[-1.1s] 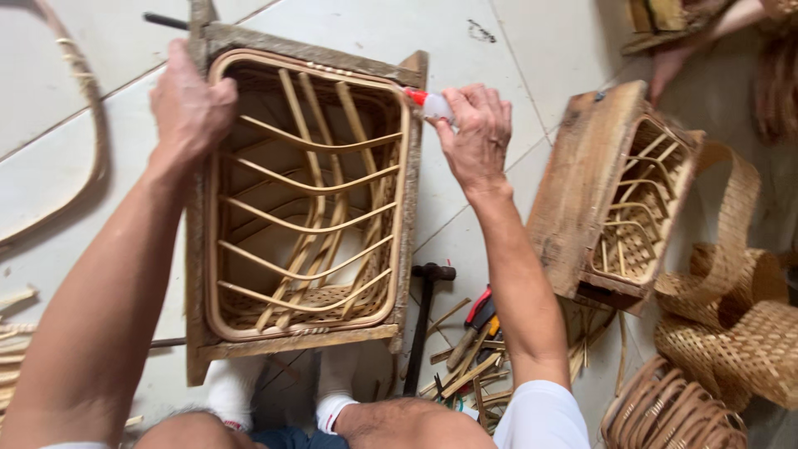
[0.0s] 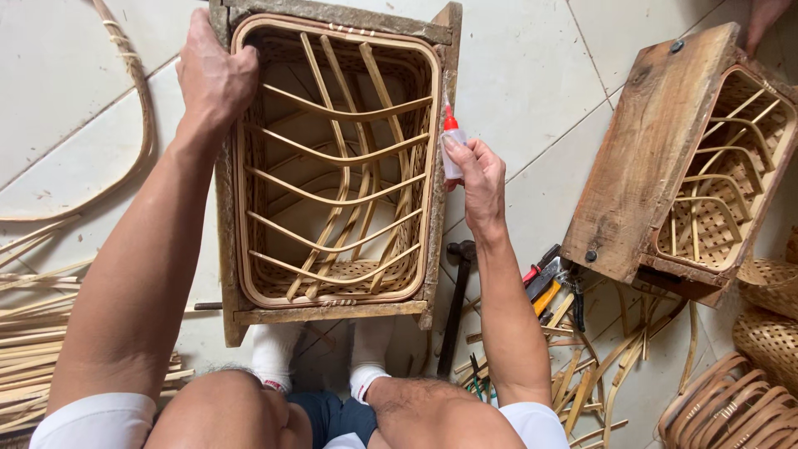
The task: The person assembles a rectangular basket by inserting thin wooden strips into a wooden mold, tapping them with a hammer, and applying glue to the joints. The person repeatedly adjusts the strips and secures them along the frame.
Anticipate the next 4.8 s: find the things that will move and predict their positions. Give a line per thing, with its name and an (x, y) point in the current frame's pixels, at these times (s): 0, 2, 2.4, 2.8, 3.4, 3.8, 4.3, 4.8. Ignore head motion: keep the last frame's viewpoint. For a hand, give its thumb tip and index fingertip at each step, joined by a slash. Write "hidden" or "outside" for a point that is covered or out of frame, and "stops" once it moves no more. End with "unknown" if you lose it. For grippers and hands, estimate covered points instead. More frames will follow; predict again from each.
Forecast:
small glue bottle with red nozzle: (453, 147) (430, 233) (427, 269) (424, 282) (446, 317) (431, 297) (417, 298) (391, 296)
right hand: (454, 141)/(449, 155) (431, 231)/(429, 242) (426, 267)/(426, 277) (424, 277)/(423, 291) (434, 327)/(449, 301) (436, 308)/(437, 282) (425, 311)/(422, 284) (400, 308)/(395, 282)

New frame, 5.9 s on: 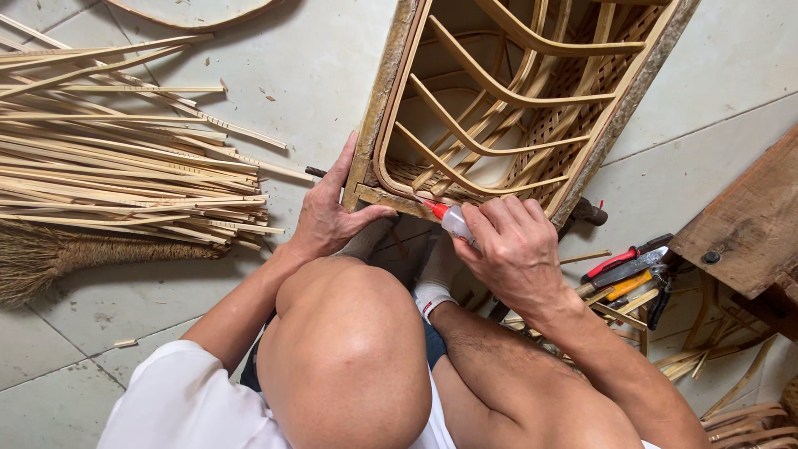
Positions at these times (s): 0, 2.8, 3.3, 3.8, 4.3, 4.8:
small glue bottle with red nozzle: (454, 221) hidden hidden outside outside outside
left hand: (392, 214)/(352, 131) (378, 176)/(362, 127) stops

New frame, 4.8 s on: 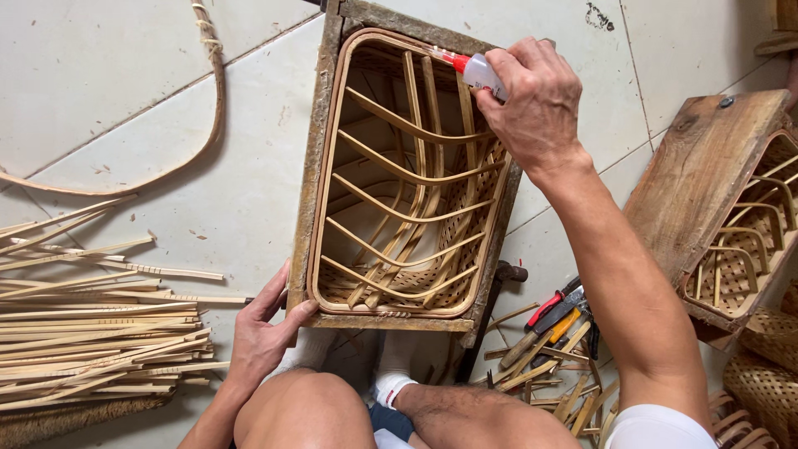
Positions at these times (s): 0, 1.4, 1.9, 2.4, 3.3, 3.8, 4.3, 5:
small glue bottle with red nozzle: (479, 72) (540, 175) (524, 182) (517, 187) (507, 225) (495, 253) (485, 284) (468, 332)
left hand: (312, 306)/(289, 259) (291, 297)/(278, 266) stops
right hand: (484, 86)/(494, 66) (540, 171)/(530, 171) (529, 180)/(515, 182) (526, 183)/(511, 187) (513, 223)/(500, 224) (503, 249)/(491, 247) (490, 283)/(480, 285) (471, 328)/(464, 332)

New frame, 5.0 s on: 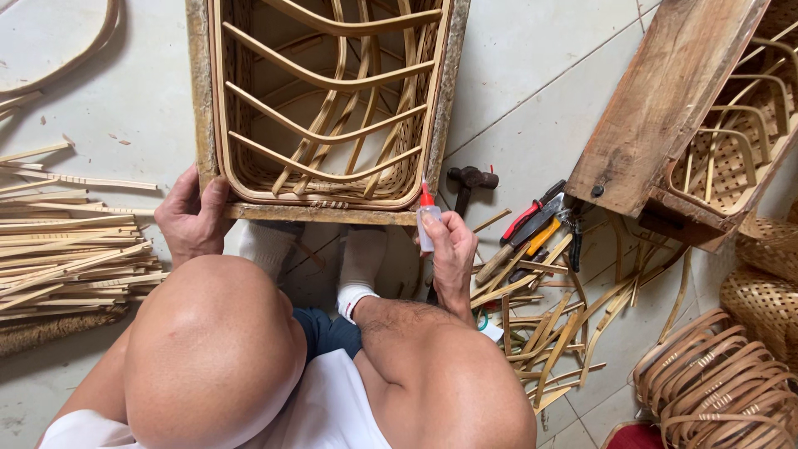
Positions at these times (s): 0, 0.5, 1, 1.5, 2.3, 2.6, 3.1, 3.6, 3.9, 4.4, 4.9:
small glue bottle with red nozzle: (429, 223) (456, 236) (444, 213) (419, 213) (384, 192) (356, 183) (349, 181) (321, 179) (301, 123) (223, 104) (215, 30)
left hand: (219, 173)/(212, 149) (291, 222)/(200, 144) (286, 219)/(196, 144) (287, 217)/(194, 145) (288, 210)/(197, 138) (287, 199)/(172, 123) (272, 189)/(201, 118) (264, 183)/(206, 119) (258, 174)/(216, 126) stops
right hand: (430, 216)/(426, 225) (446, 245)/(463, 216) (452, 228)/(451, 194) (427, 230)/(426, 197) (394, 208)/(387, 172) (372, 194)/(359, 163) (365, 194)/(352, 163) (336, 191)/(322, 161) (319, 125)/(293, 101) (236, 89)/(202, 80) (220, 12)/(204, 8)

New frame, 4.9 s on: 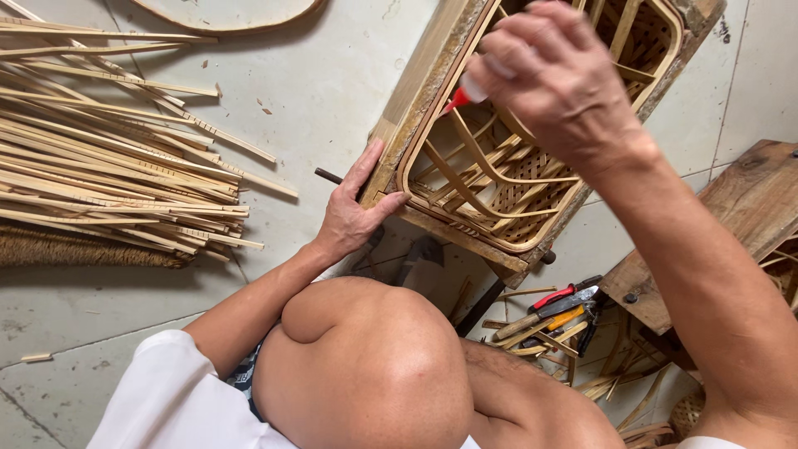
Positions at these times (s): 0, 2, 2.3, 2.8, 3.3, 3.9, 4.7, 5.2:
small glue bottle with red nozzle: (474, 87) hidden outside (690, 0) (727, 52) (721, 97) (650, 159) (596, 224)
left hand: (402, 199)/(379, 141) (407, 205)/(391, 140) (405, 206)/(392, 141) (406, 206)/(395, 142) (405, 208)/(400, 148) (408, 208)/(401, 152) stops

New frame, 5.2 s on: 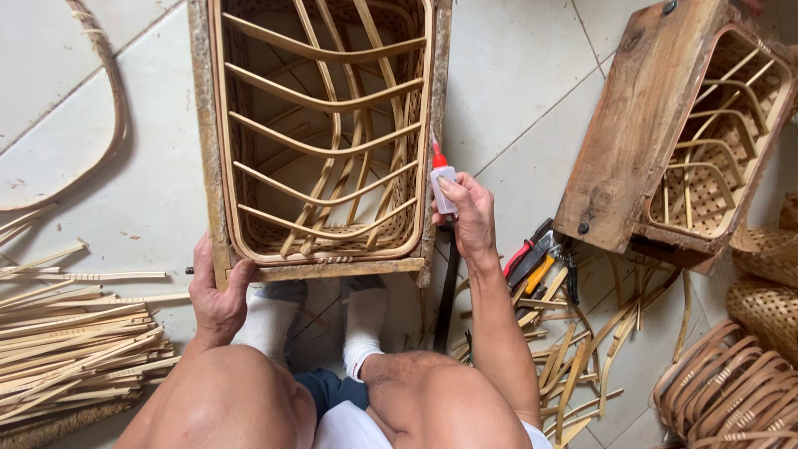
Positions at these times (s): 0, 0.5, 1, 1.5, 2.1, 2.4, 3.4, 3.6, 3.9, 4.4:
small glue bottle with red nozzle: (444, 185) (434, 206) (429, 241) (428, 295) (453, 251) (448, 244) (415, 268) (398, 270) (387, 271) (361, 267)
right hand: (448, 180)/(441, 186) (438, 203)/(434, 213) (431, 237)/(427, 246) (424, 298)/(424, 294) (461, 257)/(456, 235) (459, 248)/(452, 231) (424, 279)/(418, 253) (409, 281)/(402, 254) (397, 283)/(389, 256) (377, 276)/(363, 253)

